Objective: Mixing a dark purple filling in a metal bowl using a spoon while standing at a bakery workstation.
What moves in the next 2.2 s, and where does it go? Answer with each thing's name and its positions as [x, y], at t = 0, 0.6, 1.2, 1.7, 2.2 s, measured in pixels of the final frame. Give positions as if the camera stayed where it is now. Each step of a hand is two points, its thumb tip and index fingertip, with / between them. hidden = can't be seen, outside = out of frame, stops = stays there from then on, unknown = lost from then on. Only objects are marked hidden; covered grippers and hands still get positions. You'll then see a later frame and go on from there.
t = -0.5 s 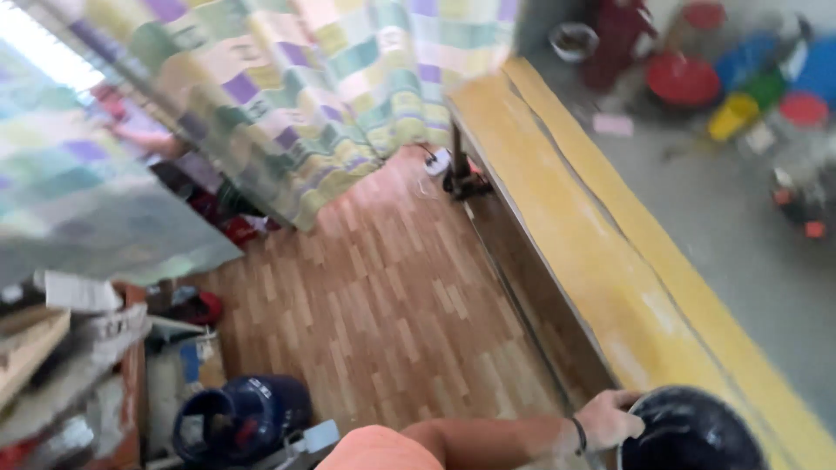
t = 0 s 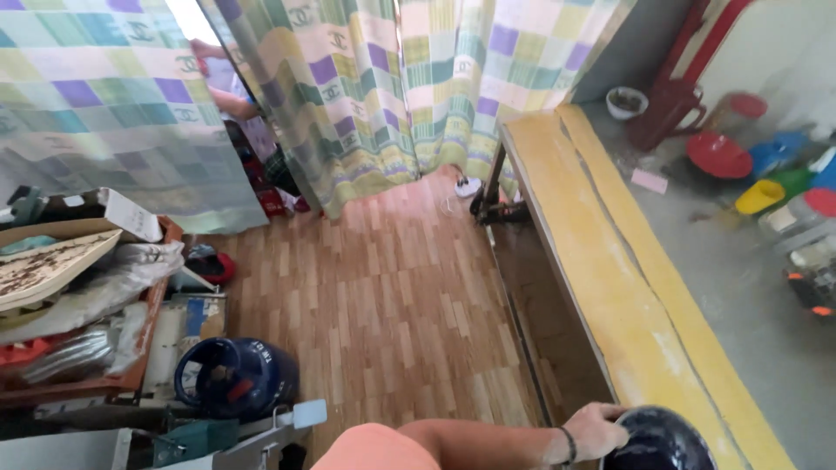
metal bowl of dark purple filling: [657, 449] outside outside [587, 461] [592, 414]
metal spoon: hidden hidden outside outside [569, 468]
left hand: [622, 439]/[640, 421] outside/[628, 469] outside/[588, 453] [547, 415]/[574, 392] [553, 378]/[577, 361]

